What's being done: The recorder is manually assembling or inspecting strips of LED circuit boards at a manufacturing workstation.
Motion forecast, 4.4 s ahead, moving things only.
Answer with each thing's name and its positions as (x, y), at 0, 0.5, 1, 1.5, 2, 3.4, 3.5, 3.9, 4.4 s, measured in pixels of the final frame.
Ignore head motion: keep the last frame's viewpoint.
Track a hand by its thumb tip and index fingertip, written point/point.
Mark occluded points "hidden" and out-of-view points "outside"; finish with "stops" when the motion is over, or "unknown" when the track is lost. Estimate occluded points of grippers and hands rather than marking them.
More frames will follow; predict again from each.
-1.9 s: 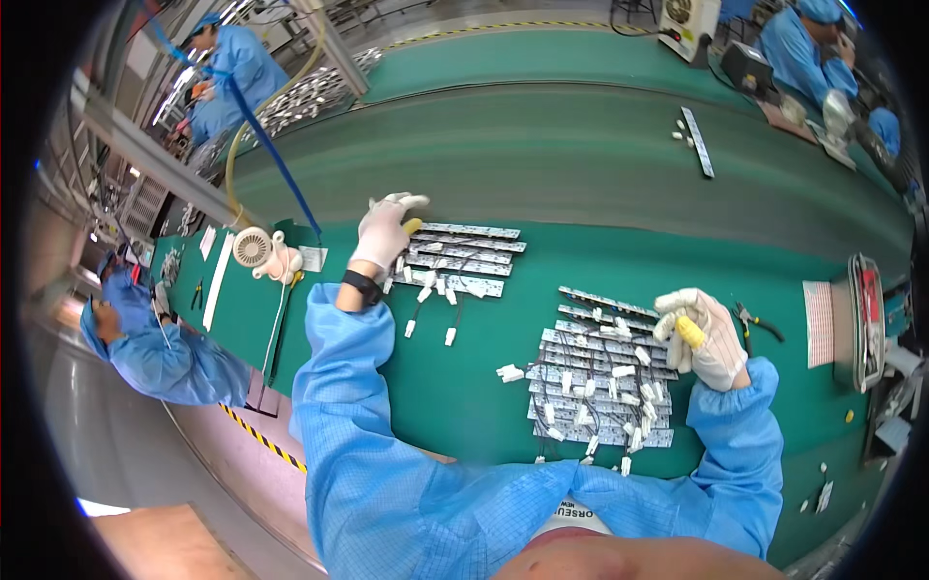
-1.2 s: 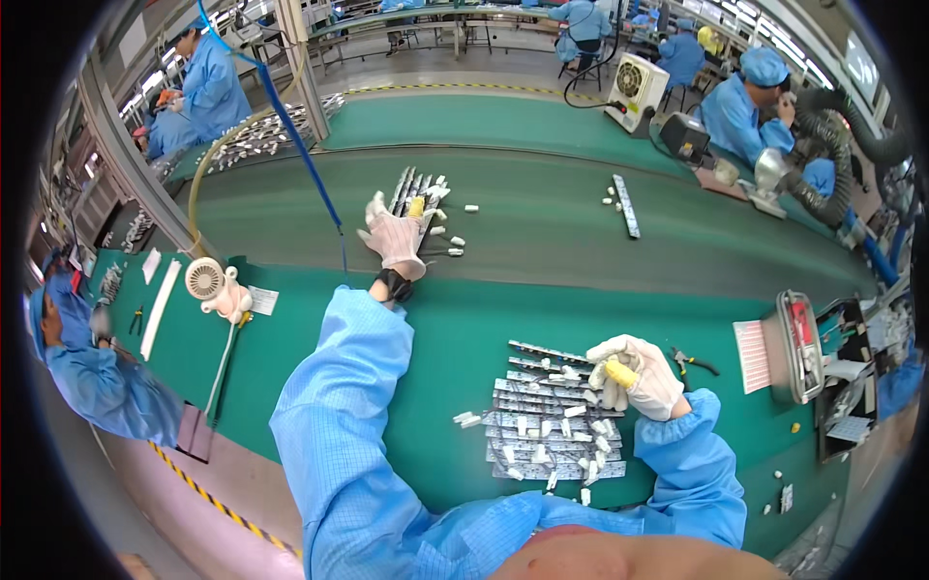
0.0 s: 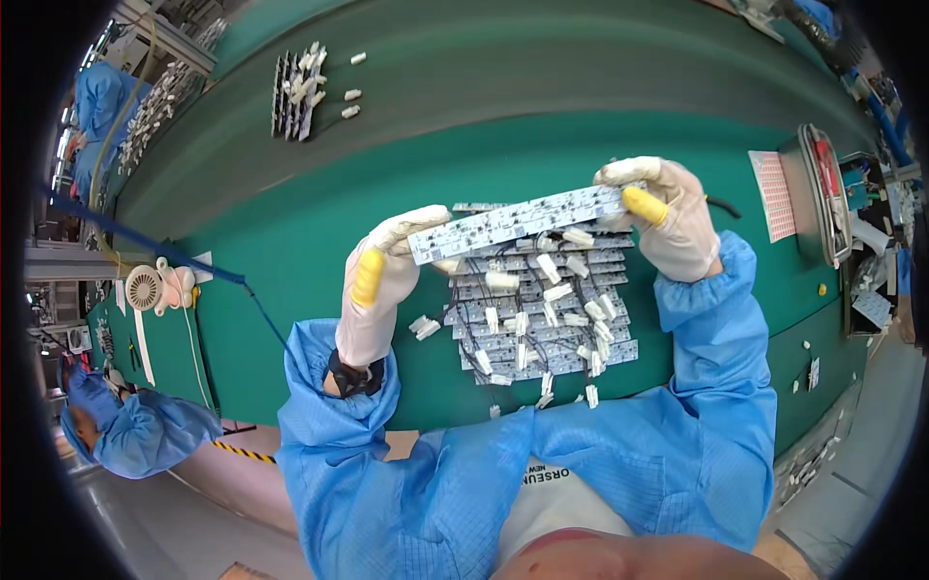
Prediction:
white LED circuit strip with connectors: (520, 222) (486, 217) (474, 225) (475, 225) (463, 232) (428, 258) (428, 256) (479, 232) (561, 229)
left hand: (391, 252)/(443, 217) (449, 289)/(423, 230) (445, 306)/(416, 237) (440, 311)/(410, 240) (423, 315)/(412, 248) (436, 327)/(418, 251) (435, 328)/(418, 251) (417, 300)/(401, 236) (400, 290)/(385, 228)
right hand: (627, 193)/(610, 176) (640, 198)/(608, 166) (649, 216)/(624, 179) (650, 216)/(625, 176) (658, 215)/(622, 192) (656, 216)/(634, 188) (662, 222)/(635, 189) (658, 230)/(632, 190) (676, 264)/(630, 191)

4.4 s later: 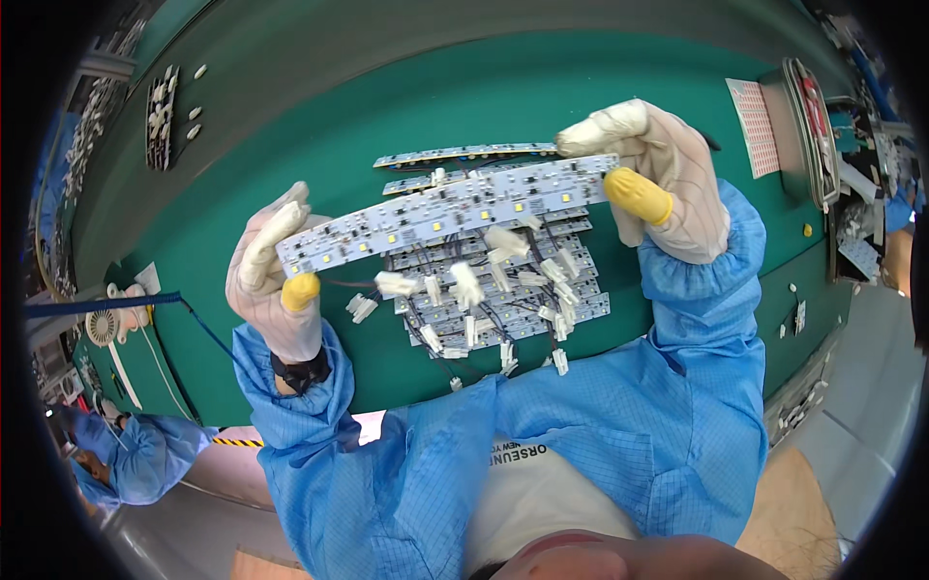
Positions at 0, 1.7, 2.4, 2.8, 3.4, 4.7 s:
white LED circuit strip with connectors: (447, 210) (430, 209) (407, 184) (413, 186) (397, 199) (409, 199)
left hand: (313, 281)/(293, 207) (322, 293)/(292, 203) (293, 267)/(276, 198) (329, 254)/(288, 207) (293, 294)/(278, 201) (306, 269)/(307, 191)
right hand: (655, 220)/(588, 120) (605, 167)/(570, 114) (774, 304)/(769, 4) unknown

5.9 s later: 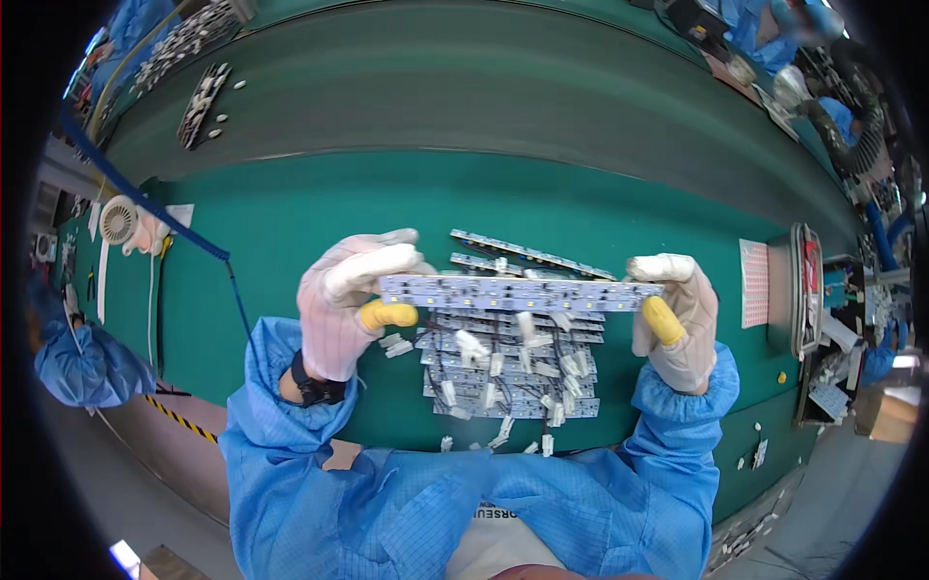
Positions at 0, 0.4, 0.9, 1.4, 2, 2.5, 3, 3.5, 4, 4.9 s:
white LED circuit strip with connectors: (521, 294) (509, 291) (523, 295) (513, 291) (509, 285) (506, 286) (512, 284) (500, 276) (522, 274) (432, 245)
left hand: (418, 330)/(410, 255) (392, 297)/(391, 224) (418, 342)/(414, 256) (396, 309)/(395, 228) (394, 310)/(390, 227) (402, 269)/(392, 212) (407, 330)/(410, 249) (383, 251)/(379, 202) (400, 271)/(417, 250) (297, 239)/(333, 193)
right hand: (655, 299)/(640, 263) (641, 321)/(623, 270) (657, 295)/(640, 258) (653, 317)/(630, 271) (657, 304)/(626, 258) (634, 331)/(622, 277) (661, 298)/(630, 255) (644, 315)/(608, 260) (656, 281)/(627, 276) (595, 287)/(599, 231)

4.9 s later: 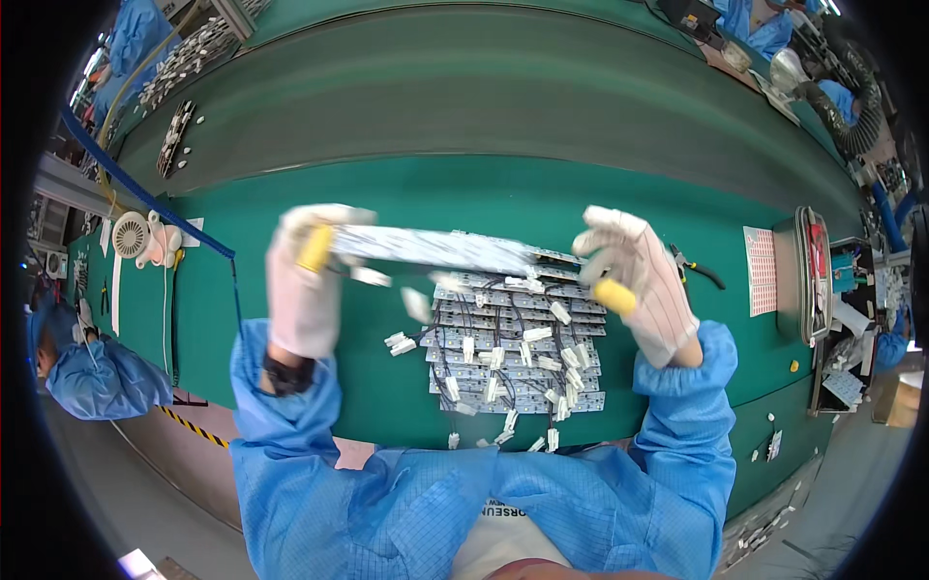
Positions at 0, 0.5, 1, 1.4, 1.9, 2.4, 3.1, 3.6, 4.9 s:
white LED circuit strip with connectors: (431, 248) (327, 225) stops
white LED circuit strip with connectors: (540, 252) (511, 243) (520, 269) (518, 277) (519, 285) (514, 288) (521, 287) (517, 284) (490, 291)
cutting pliers with black and yellow handles: (690, 268) (690, 268) (690, 268) (690, 268) (690, 268) (690, 268) (690, 268) (690, 268) (659, 313)
left hand: (301, 248)/(335, 203) (350, 239)/(408, 202) (433, 295)/(422, 218) (437, 309)/(418, 227) (428, 335)/(425, 263) (408, 320)/(402, 250) (394, 294)/(396, 223) (385, 284)/(400, 232) (383, 282)/(395, 277)
right hand: (593, 280)/(595, 225) (612, 263)/(609, 247) (637, 257)/(613, 238) (641, 264)/(621, 248) (659, 272)/(639, 243) (663, 289)/(641, 251) (657, 307)/(627, 265) (660, 307)/(622, 267) (648, 331)/(670, 293)

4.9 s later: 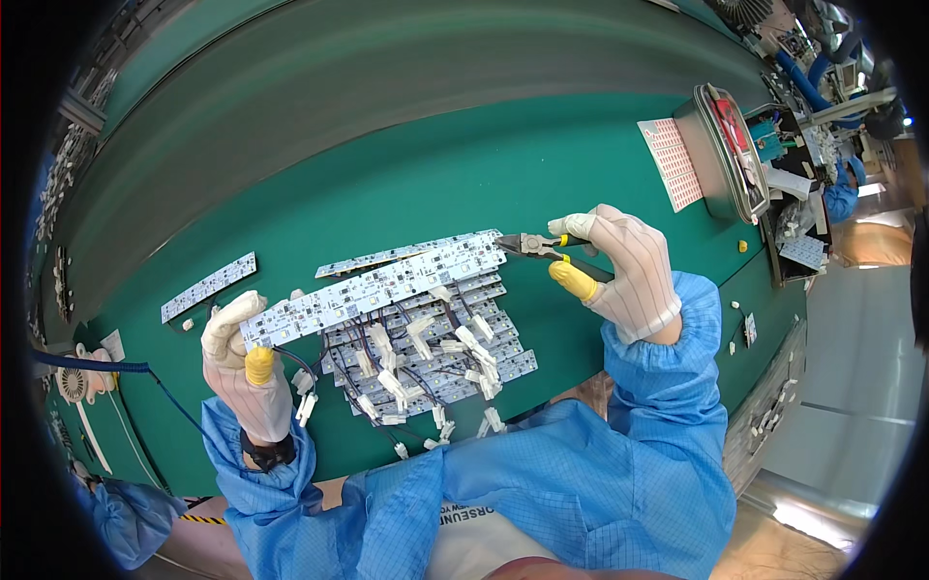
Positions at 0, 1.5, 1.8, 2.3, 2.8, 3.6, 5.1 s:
white LED circuit strip with connectors: (374, 289) (375, 294) (375, 294) (375, 295) (375, 295) (373, 294) (351, 272)
left hand: (263, 326)/(271, 317) (251, 340)/(249, 306) (254, 343)/(246, 305) (260, 345)/(246, 304) (264, 356)/(244, 303) (268, 354)/(243, 302) (287, 358)/(262, 291)
right hand: (551, 274)/(563, 224) (546, 271)/(557, 215) (545, 272)/(556, 213) (543, 269)/(554, 215) (544, 278)/(553, 217) (543, 276)/(555, 216) (509, 198)/(475, 167)

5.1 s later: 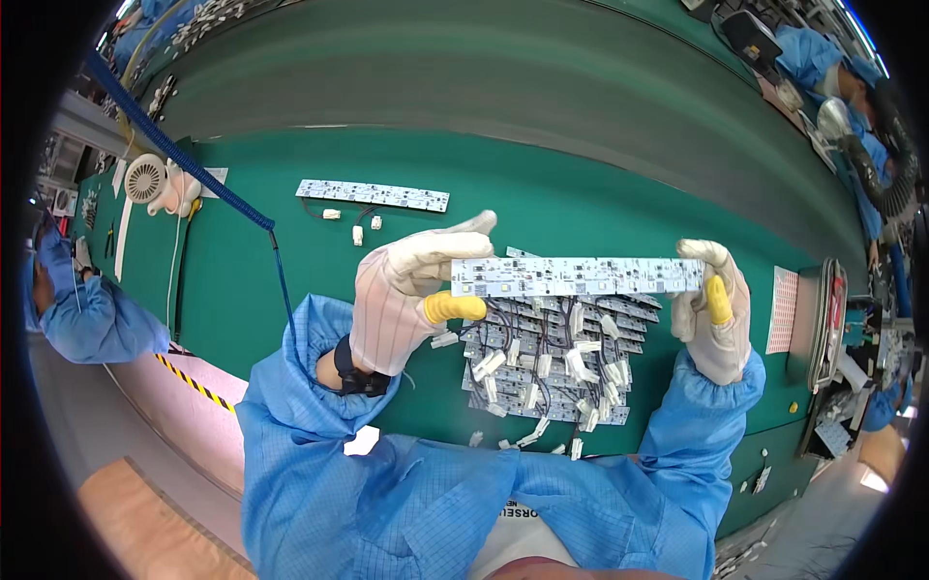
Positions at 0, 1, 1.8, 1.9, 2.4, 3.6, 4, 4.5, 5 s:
white LED circuit strip with connectors: (579, 275) (595, 293) (591, 293) (580, 297) (581, 282) (589, 283) (578, 275) (436, 197) (397, 182)
white LED circuit strip with connectors: (534, 255) (534, 255) (534, 255) (534, 255) (534, 255) (534, 255) (534, 255) (534, 255) (574, 251)
left hand: (479, 314)/(480, 241) (456, 289)/(454, 214) (470, 321)/(468, 235) (481, 336)/(484, 252) (476, 295)/(479, 223) (458, 255)/(477, 243) (445, 236)/(468, 245) (353, 180)/(362, 158) (429, 217)/(472, 185)
right hand: (718, 292)/(686, 248) (704, 330)/(686, 284) (713, 318)/(683, 270) (704, 308)/(677, 267) (707, 316)/(679, 268) (712, 295)/(675, 289) (689, 275)/(666, 307) (639, 301)/(646, 255) (664, 287)/(666, 278)

